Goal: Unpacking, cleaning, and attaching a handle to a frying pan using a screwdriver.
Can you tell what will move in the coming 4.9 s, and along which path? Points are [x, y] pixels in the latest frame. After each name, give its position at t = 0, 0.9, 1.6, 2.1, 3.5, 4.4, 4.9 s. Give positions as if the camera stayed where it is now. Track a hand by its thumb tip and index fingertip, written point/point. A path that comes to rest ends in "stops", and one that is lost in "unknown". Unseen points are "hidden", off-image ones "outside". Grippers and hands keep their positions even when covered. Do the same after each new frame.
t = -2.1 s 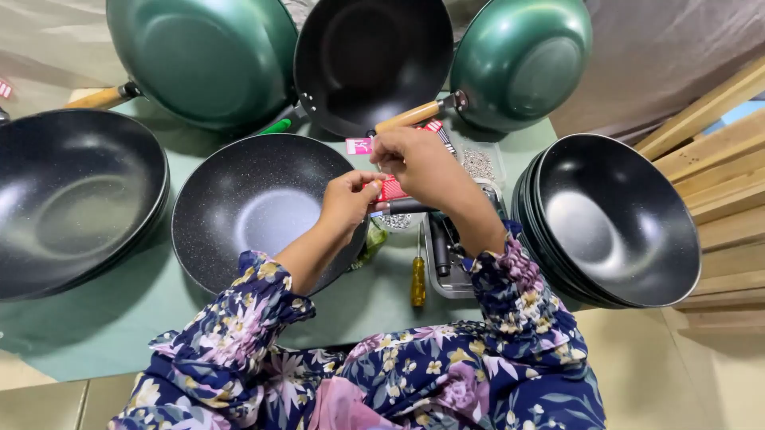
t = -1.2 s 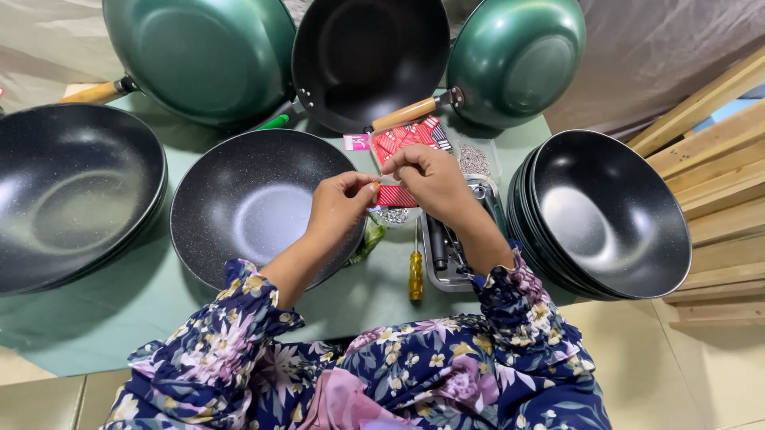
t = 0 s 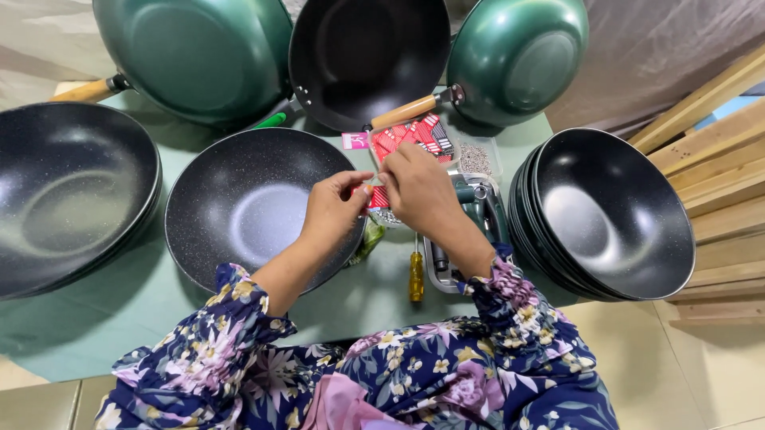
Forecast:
red striped hang tag: [379, 198] [372, 199] [379, 206] [379, 207] [381, 208] [373, 216] [374, 218]
left hand: [365, 188]/[371, 174] [371, 184]/[369, 184] [379, 196]/[375, 187] [379, 197]/[376, 187] [383, 197]/[380, 184] [376, 183]/[381, 177] [377, 189]/[378, 173]
right hand: [380, 175]/[386, 175] [383, 168]/[385, 169] [395, 159]/[396, 164] [390, 166]/[392, 169] [390, 176]/[394, 175] [385, 184]/[389, 183] [390, 178]/[388, 178]

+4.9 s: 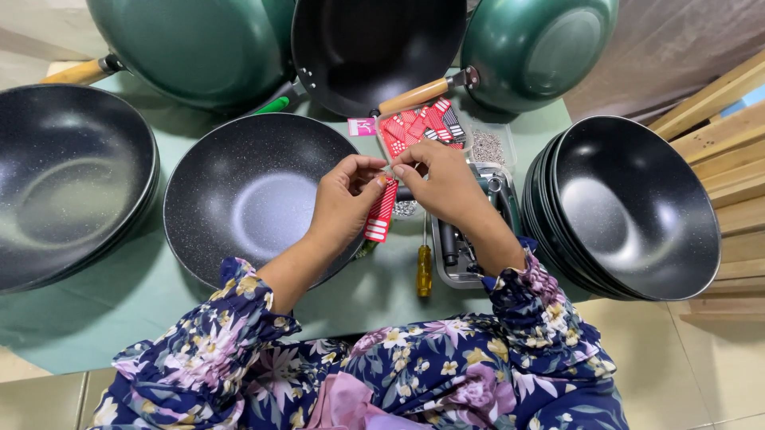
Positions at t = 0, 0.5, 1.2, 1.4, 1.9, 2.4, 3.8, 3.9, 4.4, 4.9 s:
red striped hang tag: [381, 211] [383, 218] [384, 216] [385, 216] [379, 213] [384, 211] [384, 203] [383, 204] [401, 200] hidden
left hand: [385, 181]/[386, 164] [387, 186]/[391, 165] [387, 184]/[391, 177] [387, 185]/[391, 179] [379, 180]/[384, 174] [382, 180]/[391, 170] [371, 170]/[369, 159] [371, 172]/[371, 159] [375, 173]/[376, 162] [378, 173]/[377, 163]
right hand: [399, 169]/[396, 170] [395, 176]/[393, 173] [396, 172]/[393, 168] [395, 172]/[393, 167] [404, 174]/[401, 175] [395, 187]/[393, 183] [397, 183]/[385, 179] [398, 183]/[381, 179] [394, 182]/[387, 162] [392, 167]/[391, 156]

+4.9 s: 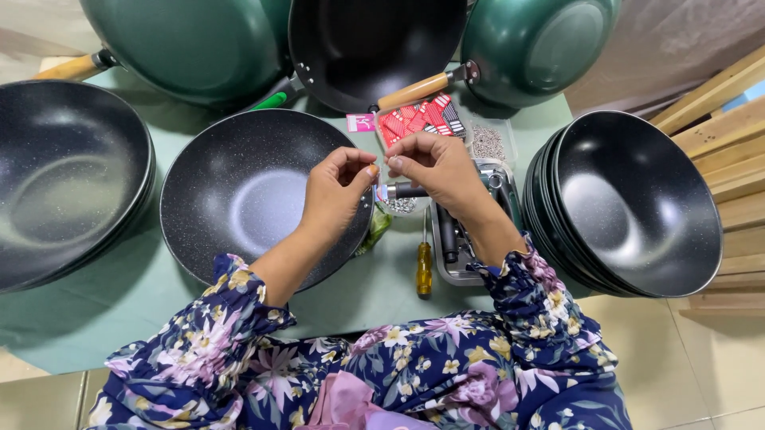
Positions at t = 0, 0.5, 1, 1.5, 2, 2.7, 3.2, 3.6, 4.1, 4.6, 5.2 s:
red striped hang tag: hidden hidden hidden hidden hidden [490, 206] [467, 219] [466, 226] [487, 214] [490, 213] [485, 217]
left hand: [375, 170]/[375, 160] [377, 165]/[378, 162] [412, 144]/[412, 138] [508, 151]/[508, 143] [504, 180]/[508, 180] [506, 187]/[503, 186] [489, 181]/[492, 180] [491, 192]/[489, 191] [489, 195]/[487, 192] [492, 196]/[490, 192] [498, 183]/[495, 181]
right hand: [389, 164]/[388, 153] [380, 172]/[382, 162] [418, 159]/[414, 147] [509, 161]/[510, 158] [507, 184]/[504, 185] [505, 192]/[502, 190] [493, 199]/[489, 200] [491, 196]/[485, 197] [493, 196]/[486, 195] [495, 194]/[488, 192] [503, 195]/[501, 192]

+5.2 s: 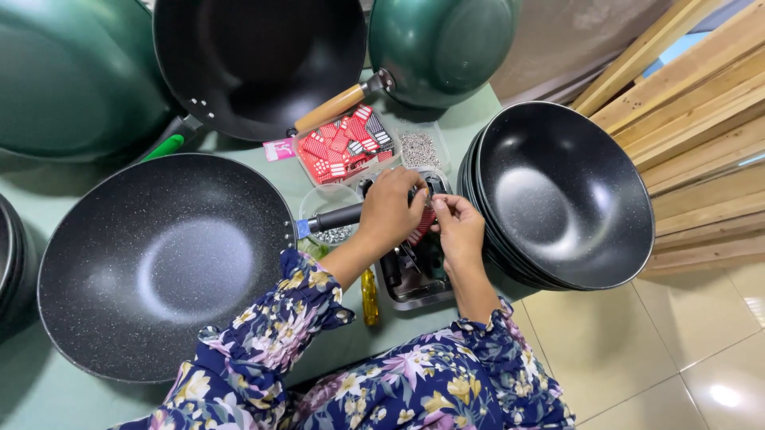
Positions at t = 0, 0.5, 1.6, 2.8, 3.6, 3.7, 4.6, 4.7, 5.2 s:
left hand: [424, 192]/[421, 190] [428, 184]/[428, 183] [426, 191]/[426, 191] [425, 191]/[435, 178] [423, 192]/[434, 169] [423, 192]/[435, 168] [421, 194]/[435, 165] [421, 194]/[435, 165] [421, 190]/[430, 180]

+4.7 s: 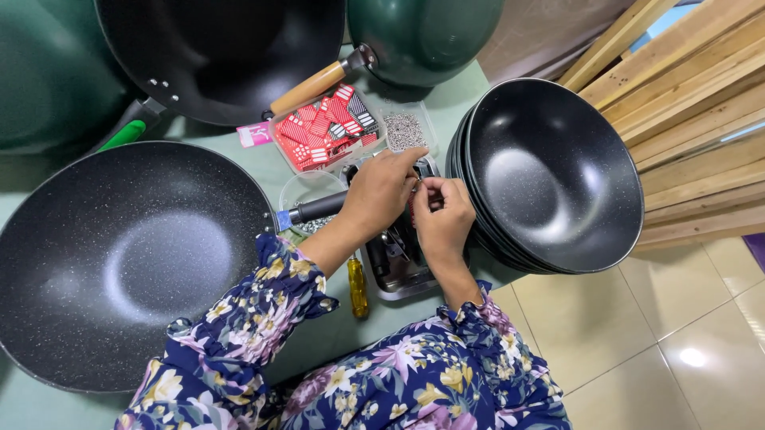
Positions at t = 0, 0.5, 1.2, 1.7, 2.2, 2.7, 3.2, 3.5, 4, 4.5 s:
left hand: [409, 182]/[423, 152] [409, 178]/[418, 167] [415, 179]/[410, 181] stops

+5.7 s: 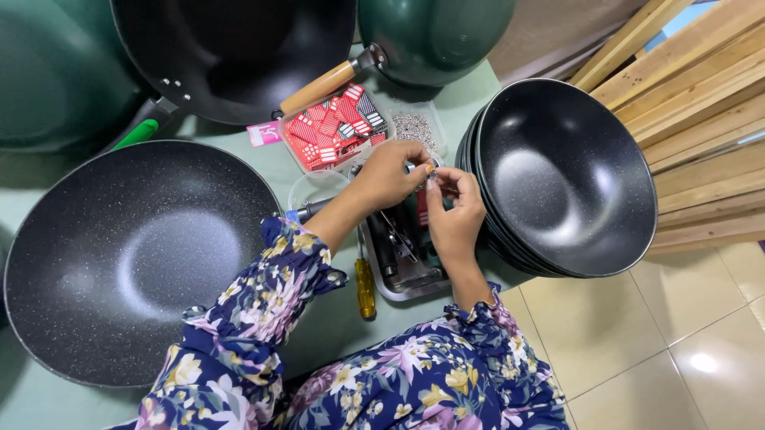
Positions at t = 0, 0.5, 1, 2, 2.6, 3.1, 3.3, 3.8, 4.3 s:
red striped hang tag: [422, 208] [414, 221] [392, 213] [392, 213] [392, 213] [392, 213] [392, 213] [392, 213] hidden
green patterned cloth: hidden hidden [307, 253] [307, 253] [307, 253] [311, 267] [312, 272] [229, 213] [248, 210]
black speckled frying pan: [145, 262] [145, 262] [145, 262] [145, 262] [145, 262] [145, 261] [144, 264] [136, 274] [160, 253]
left hand: [429, 167]/[429, 169] [422, 171]/[421, 173] [386, 164]/[391, 156] [209, 197]/[211, 188] [248, 279]/[237, 260] [265, 317]/[257, 280] [266, 323]/[262, 284] [186, 258]/[180, 204] [230, 245]/[251, 221]
right hand: [431, 181]/[437, 174] [430, 194]/[443, 174] [418, 213]/[418, 206] [274, 195]/[281, 189] [303, 277]/[293, 252] [276, 262]/[285, 255] [304, 276]/[312, 262] [258, 246]/[242, 225] [301, 223]/[297, 211]

